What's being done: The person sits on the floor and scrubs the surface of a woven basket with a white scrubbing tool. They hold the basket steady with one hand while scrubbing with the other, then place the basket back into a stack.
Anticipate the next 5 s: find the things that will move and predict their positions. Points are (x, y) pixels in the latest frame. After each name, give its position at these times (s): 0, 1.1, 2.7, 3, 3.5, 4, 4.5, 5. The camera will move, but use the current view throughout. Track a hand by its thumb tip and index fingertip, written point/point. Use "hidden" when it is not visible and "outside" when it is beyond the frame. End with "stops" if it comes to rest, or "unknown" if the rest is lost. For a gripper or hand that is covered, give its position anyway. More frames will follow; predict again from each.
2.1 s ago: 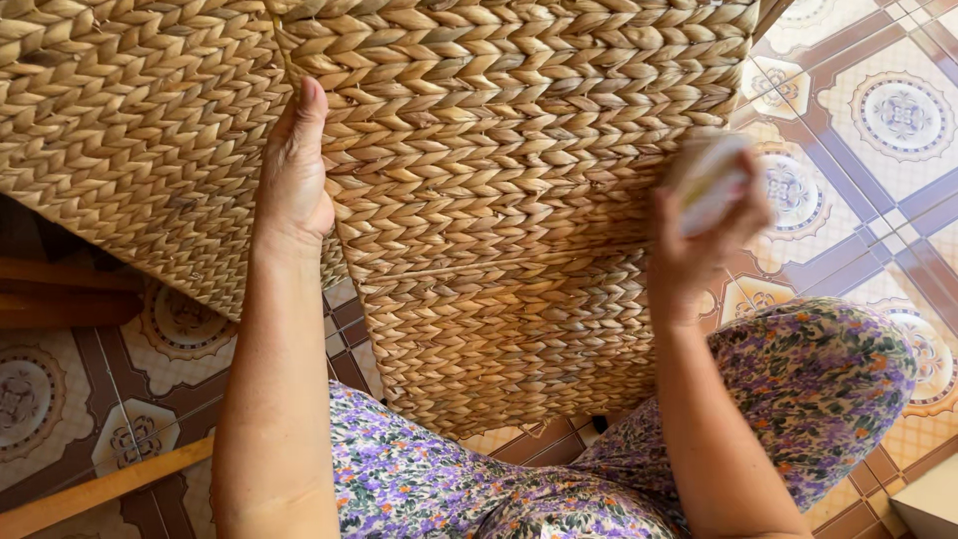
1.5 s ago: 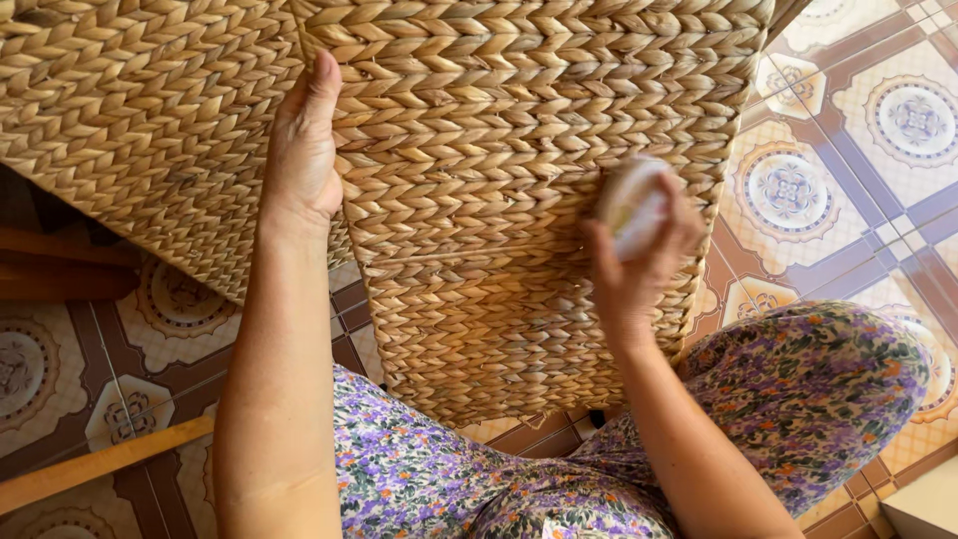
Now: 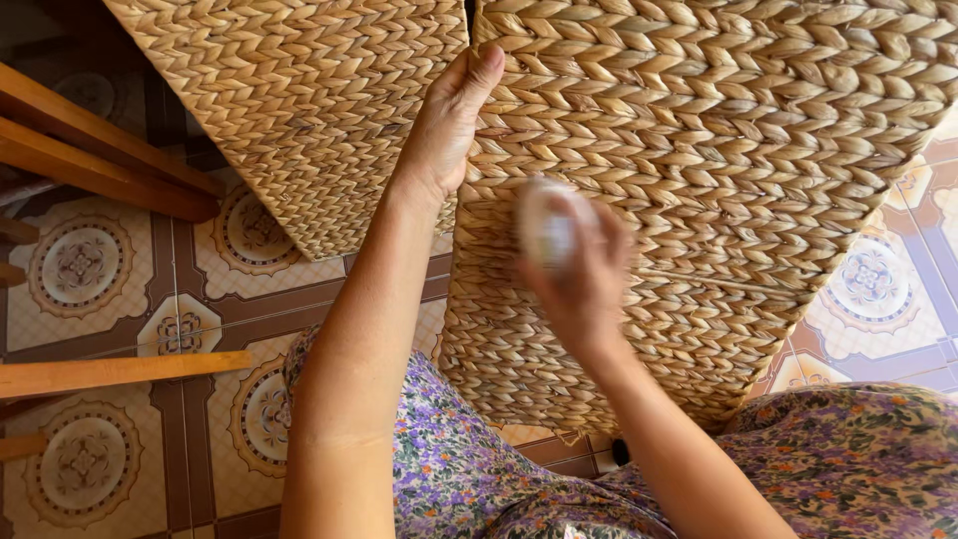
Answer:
flat woven basket panel: (651, 225) (671, 220) (648, 219) (639, 214) (622, 199) (571, 203) (516, 121) (516, 121)
white oval scrub brush: (551, 228) (598, 172) (570, 256) (776, 270) (779, 259) (727, 232) (699, 78) (700, 83)
left hand: (490, 61)/(513, 47) (498, 64)/(516, 56) (498, 88)/(500, 76) (489, 87)/(504, 76) (460, 98)/(482, 93) (403, 218)/(406, 220) (323, 145)/(350, 143) (330, 139)/(364, 146)
right hand: (530, 263)/(570, 206) (597, 203)/(649, 146) (566, 263)/(594, 238) (739, 256)/(819, 231) (785, 259)/(844, 232) (727, 224)/(780, 189) (702, 70)/(743, 18) (715, 67)/(725, 27)

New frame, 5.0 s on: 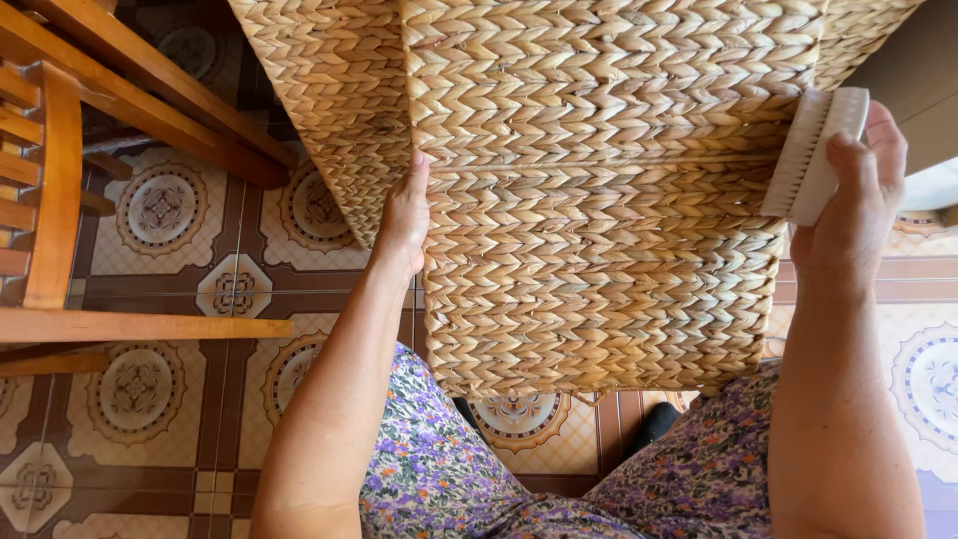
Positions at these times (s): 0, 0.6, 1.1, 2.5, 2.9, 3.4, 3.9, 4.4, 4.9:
white oval scrub brush: (816, 154) (811, 168) (525, 239) (436, 203) (643, 206) (610, 207) (563, 203) (619, 219) (749, 258)
left hand: (415, 151)/(442, 156) (413, 149)/(436, 155) (409, 146)/(422, 148) (418, 143)/(460, 163) (419, 142)/(460, 146) (415, 137)/(461, 140) (402, 133)/(455, 137) (412, 133)/(452, 141) (410, 137)/(455, 143)
right hand: (840, 144)/(857, 100) (836, 161)/(833, 117) (559, 247)/(579, 200) (439, 239)/(465, 171) (607, 218)/(668, 171) (589, 225)/(629, 182) (555, 232)/(596, 178) (588, 236)/(645, 198) (708, 250)/(759, 221)

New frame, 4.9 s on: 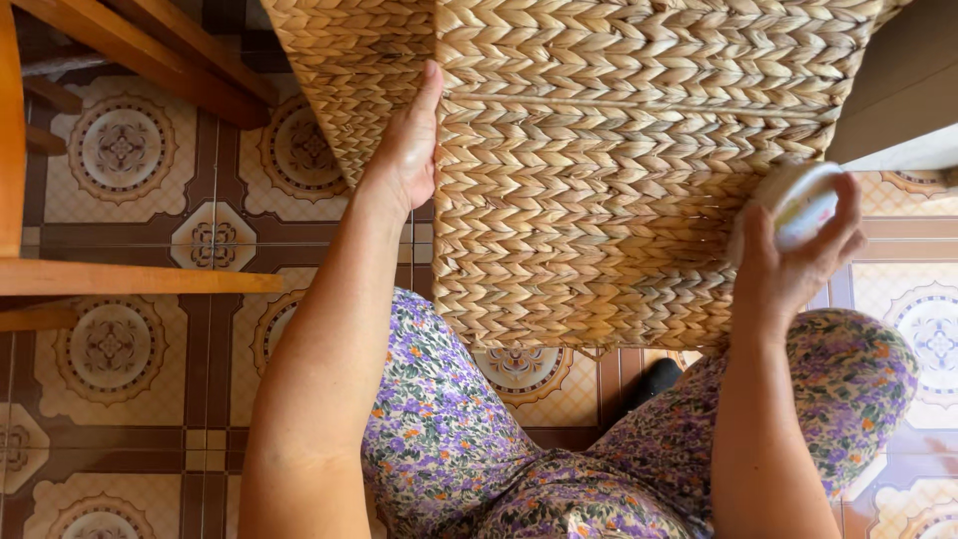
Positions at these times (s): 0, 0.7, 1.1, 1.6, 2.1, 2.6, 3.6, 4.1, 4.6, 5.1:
flat woven basket panel: (632, 114) (632, 118) (631, 121) (644, 106) (653, 111) (651, 111) (645, 120) (632, 149) (630, 146) (635, 128)
white oval scrub brush: (790, 210) (699, 207) (633, 208) (783, 226) (470, 225) (486, 234) (531, 259) (484, 277) (616, 298) (738, 288)
left hand: (429, 67)/(472, 80) (425, 65)/(474, 76) (432, 69)/(469, 80) (444, 103)/(471, 112) (447, 103)/(494, 121) (452, 101)/(497, 121) (448, 102)/(490, 116) stops
right hand: (746, 201)/(805, 170) (677, 221)/(736, 180) (594, 233)/(661, 185) (725, 225)/(816, 198) (459, 262)/(497, 191) (476, 267)/(515, 197) (513, 292)/(552, 230) (477, 322)/(507, 257) (584, 327)/(630, 274) (705, 289)/(780, 266)

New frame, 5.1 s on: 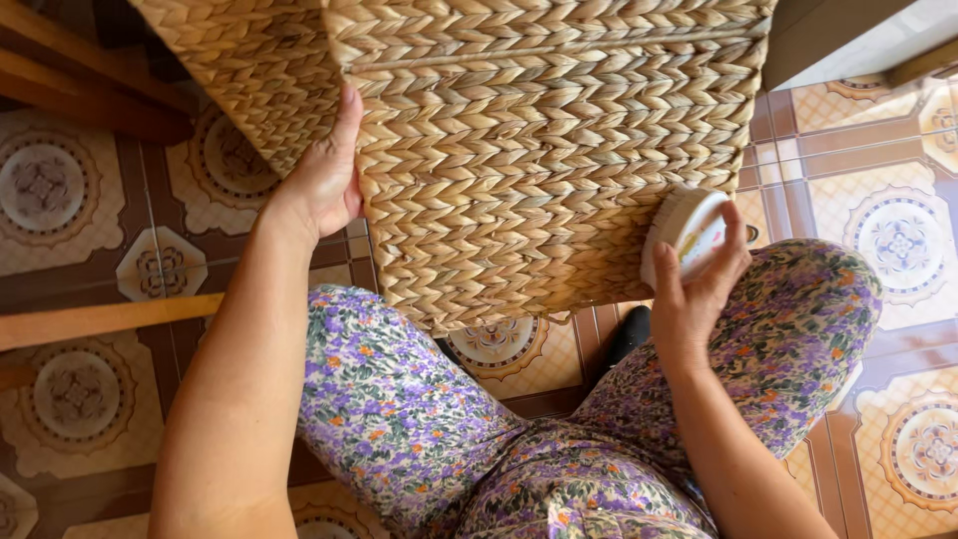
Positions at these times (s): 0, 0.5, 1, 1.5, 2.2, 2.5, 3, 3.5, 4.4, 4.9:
flat woven basket panel: (554, 87) (528, 69) (543, 61) (532, 64) (536, 69) (535, 74) (537, 71) (523, 57) (534, 61) (535, 92)
white oval scrub brush: (686, 237) (662, 191) (778, 179) (669, 139) (548, 192) (758, 169) (740, 216) (665, 113) (530, 89) (514, 145)
left hand: (344, 90)/(401, 103) (346, 86)/(393, 89) (304, 87)/(371, 92) (304, 90)/(366, 98) (312, 80)/(372, 94) (311, 81)/(371, 96) (311, 83)/(368, 98) (301, 83)/(361, 96) (294, 95)/(357, 104) (306, 87)/(377, 100)
right hand: (654, 242)/(722, 207) (644, 198)/(708, 157) (799, 182)/(809, 146) (619, 178)/(687, 124) (551, 220)/(597, 156) (698, 199)/(781, 145) (680, 231)/(767, 176) (634, 152)/(707, 81) (504, 131)/(551, 53) (475, 185)/(500, 108)

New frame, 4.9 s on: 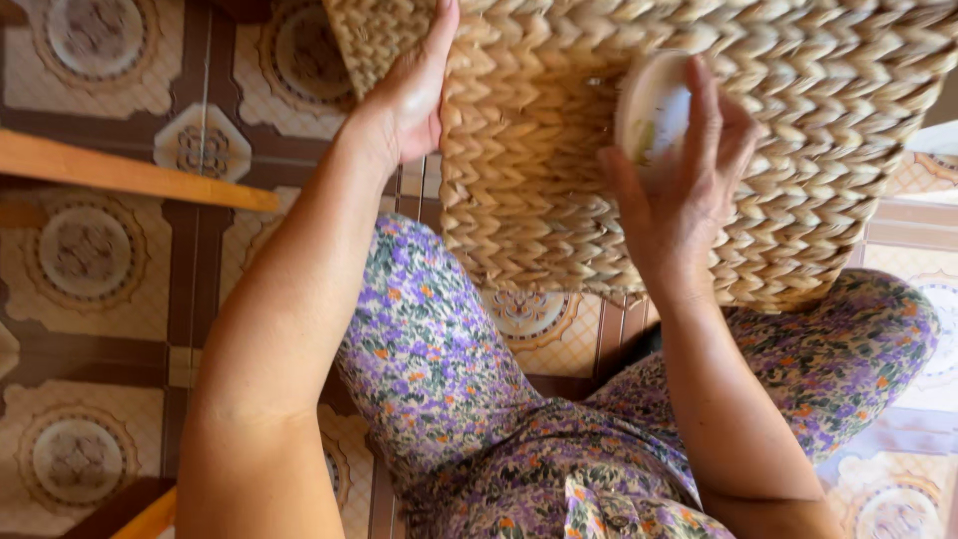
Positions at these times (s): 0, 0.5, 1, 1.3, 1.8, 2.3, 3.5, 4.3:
flat woven basket panel: (681, 67) (656, 103) (665, 88) (667, 82) (674, 53) (665, 44) (687, 12) (677, 13)
white oval scrub brush: (659, 117) (622, 200) (558, 264) (718, 252) (858, 224) (879, 200) (687, 126) (926, 161)
left hand: outside/(501, 34) (462, 42)/(506, 67) (444, 10)/(494, 41) (438, 8)/(491, 29) outside/(493, 13) outside/(489, 10) outside/(483, 23) outside/(460, 16)
right hand: (593, 151)/(666, 70) (579, 245)/(628, 172) (545, 308)/(579, 243) (664, 268)/(746, 215) (788, 228)/(900, 184) (910, 192)/(953, 151) (729, 121)/(725, 92) (957, 179)/outside

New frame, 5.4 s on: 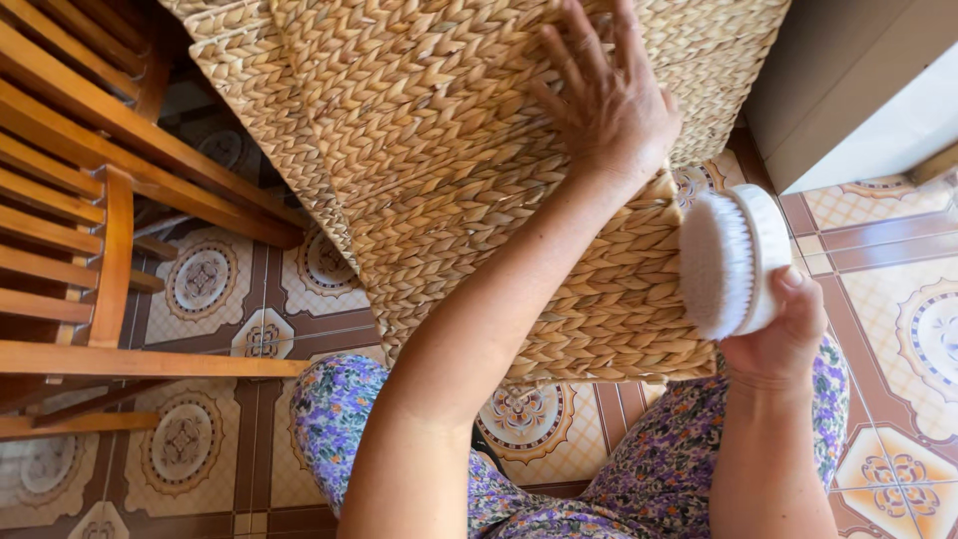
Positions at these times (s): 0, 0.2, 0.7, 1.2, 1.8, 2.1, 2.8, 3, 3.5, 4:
flat woven basket panel: (501, 157) (493, 174) (329, 262) (432, 248) (524, 211) (540, 201) (539, 208) (544, 205) (555, 214) (547, 221)
white oval scrub brush: (735, 260) (749, 265) (655, 280) (674, 263) (728, 225) (749, 238) (735, 245) (738, 245) (568, 265) (582, 285)
left hand: (669, 87)/outside (627, 77)/outside (208, 155)/(174, 61) (258, 257)/(164, 146) (345, 179)/(362, 177) (351, 179)/(371, 167) (369, 180)/(394, 182) (370, 180)/(398, 184) (370, 184)/(390, 185) (374, 210)/(403, 203)
right hand: (796, 272)/(746, 217) (815, 270)/(748, 211) (682, 270)/(660, 237) (708, 250)/(677, 219) (753, 223)/(752, 180) (776, 244)/(777, 196) (760, 236)/(761, 197) (764, 237)/(766, 196) (553, 295)/(595, 246) (556, 295)/(586, 248)

